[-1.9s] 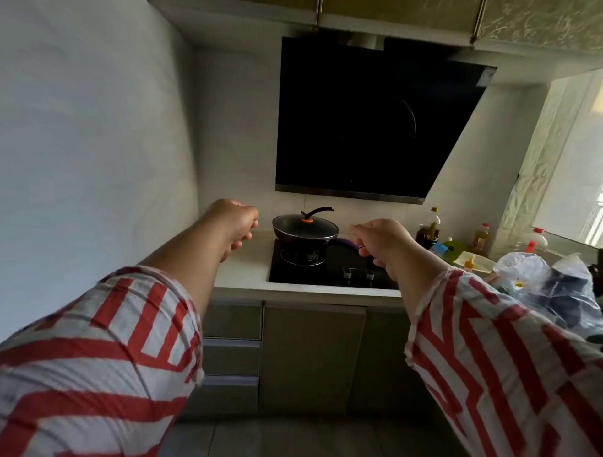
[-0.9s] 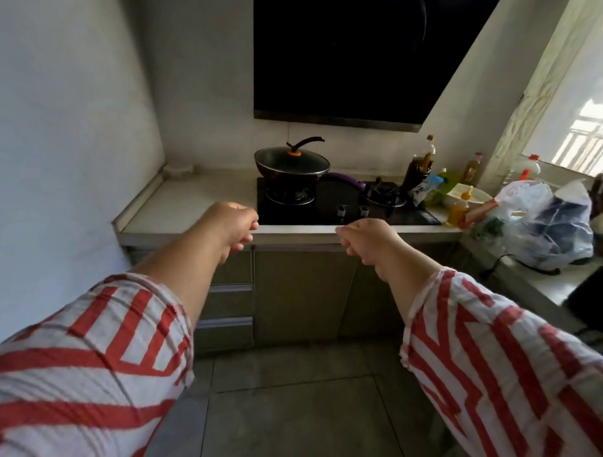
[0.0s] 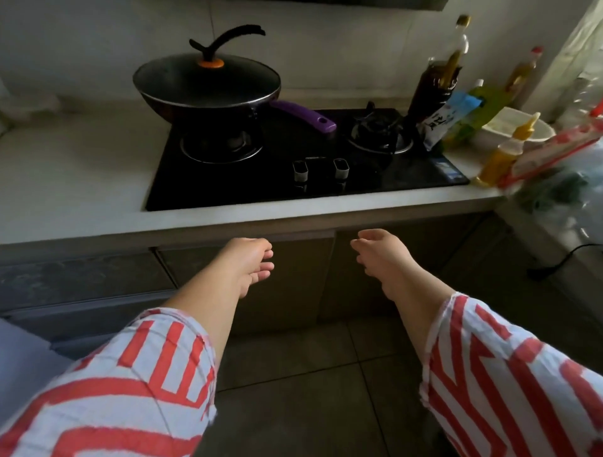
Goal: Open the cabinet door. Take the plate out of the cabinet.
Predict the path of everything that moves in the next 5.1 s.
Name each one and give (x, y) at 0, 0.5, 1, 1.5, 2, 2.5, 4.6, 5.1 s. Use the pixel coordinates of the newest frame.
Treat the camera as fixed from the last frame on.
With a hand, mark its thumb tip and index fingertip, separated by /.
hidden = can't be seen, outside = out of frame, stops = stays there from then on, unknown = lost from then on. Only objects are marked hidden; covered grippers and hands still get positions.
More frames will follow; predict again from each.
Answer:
olive cabinet door with silver edge: (269, 287) (260, 281) (252, 291) (236, 331) (185, 349) (151, 369) (129, 344) (129, 344)
left hand: (266, 245)/(267, 242) (284, 238)/(280, 229) (277, 251)/(280, 262) (242, 317)/(235, 320) (154, 375)/(150, 354) (95, 378)/(88, 364) (226, 340)/(228, 337) (239, 322)/(233, 321)
right hand: (353, 238)/(359, 229) (336, 239)/(344, 229) (321, 256)/(330, 243) (262, 358)/(273, 363) (156, 418)/(178, 414) (175, 366)/(191, 366) (270, 305)/(273, 310) (276, 316)/(279, 310)

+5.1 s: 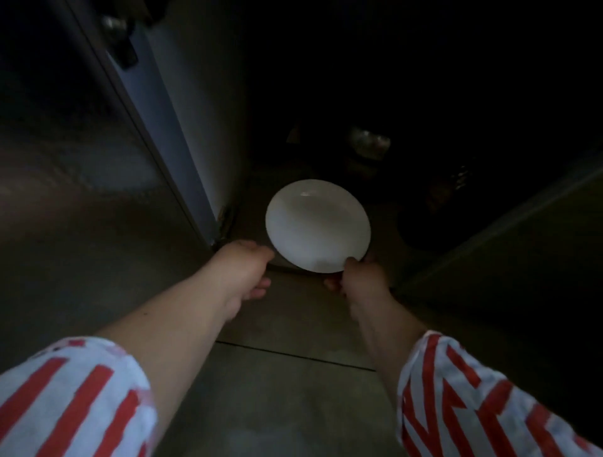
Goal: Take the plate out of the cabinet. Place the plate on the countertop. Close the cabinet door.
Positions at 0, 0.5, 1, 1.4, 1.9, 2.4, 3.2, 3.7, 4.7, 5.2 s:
olive cabinet door with silver edge: (85, 193) (85, 193) (85, 193) (85, 193) (85, 193) (85, 193) (85, 193) (165, 277) (375, 221) (366, 205)
white plate with dark rim: (318, 226) (363, 50) hidden hidden hidden hidden hidden hidden hidden hidden
left hand: (271, 247)/(260, 241) (129, 79)/(187, 86) unknown
right hand: (347, 264)/(352, 254) (556, 176)/(499, 165) unknown

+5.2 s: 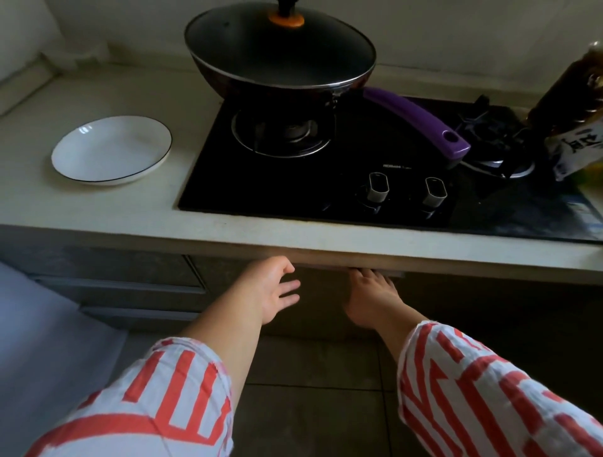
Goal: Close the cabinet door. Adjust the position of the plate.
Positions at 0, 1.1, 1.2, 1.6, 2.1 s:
olive cabinet door with silver edge: (306, 302) (243, 301) stops
white plate with dark rim: (112, 149) (112, 149) (115, 150) (146, 168) (136, 149)
left hand: (291, 274)/(284, 257) (37, 151)/(52, 148) (27, 141)/(44, 146) (55, 151)/(75, 159) (49, 128)/(71, 134)
right hand: (344, 299)/(347, 262) (173, 161)/(180, 166) (171, 150)/(178, 155) (173, 151)/(187, 161) (163, 143)/(162, 152)

